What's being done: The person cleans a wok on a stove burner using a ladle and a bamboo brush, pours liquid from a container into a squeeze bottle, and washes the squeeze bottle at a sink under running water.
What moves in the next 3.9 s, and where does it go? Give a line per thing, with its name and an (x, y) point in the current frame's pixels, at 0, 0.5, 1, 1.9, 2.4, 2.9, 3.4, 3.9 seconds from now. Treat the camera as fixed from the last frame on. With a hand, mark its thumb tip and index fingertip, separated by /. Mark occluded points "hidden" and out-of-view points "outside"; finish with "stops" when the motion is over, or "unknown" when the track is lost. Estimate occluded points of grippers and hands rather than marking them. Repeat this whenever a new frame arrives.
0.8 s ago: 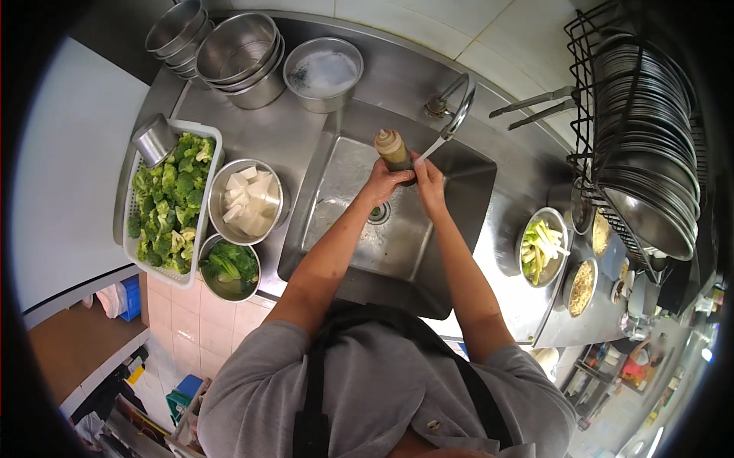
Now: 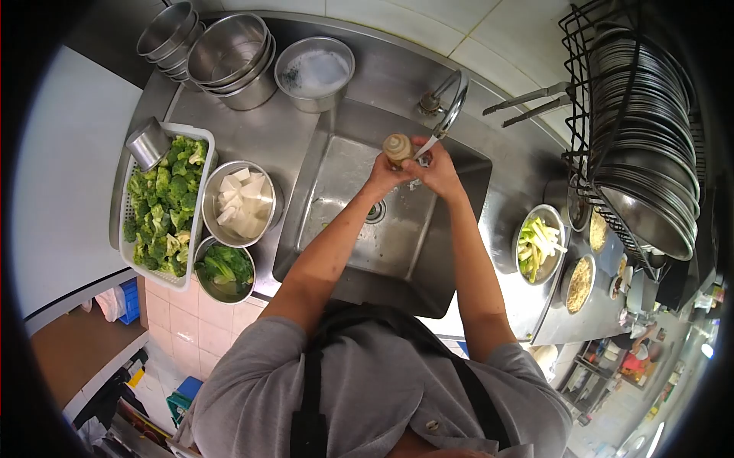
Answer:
squeeze bottle with tan cap: (400, 153) (398, 190) (388, 181) (391, 184) (347, 226) (357, 231) (398, 238) (380, 254)
left hand: (416, 171)/(410, 150) (407, 220)/(404, 189) (401, 204)/(397, 182) (404, 201)/(398, 174) (356, 241)/(348, 217) (364, 252)/(351, 220) (218, 122)/(215, 102) (162, 36)/(175, 40)
right hand: (406, 160)/(416, 144) (380, 204)/(382, 181) (371, 181)/(379, 169) (460, 106)/(453, 104) (453, 98)/(448, 102) (360, 253)/(357, 222) (383, 253)/(394, 223) (370, 267)/(377, 240)

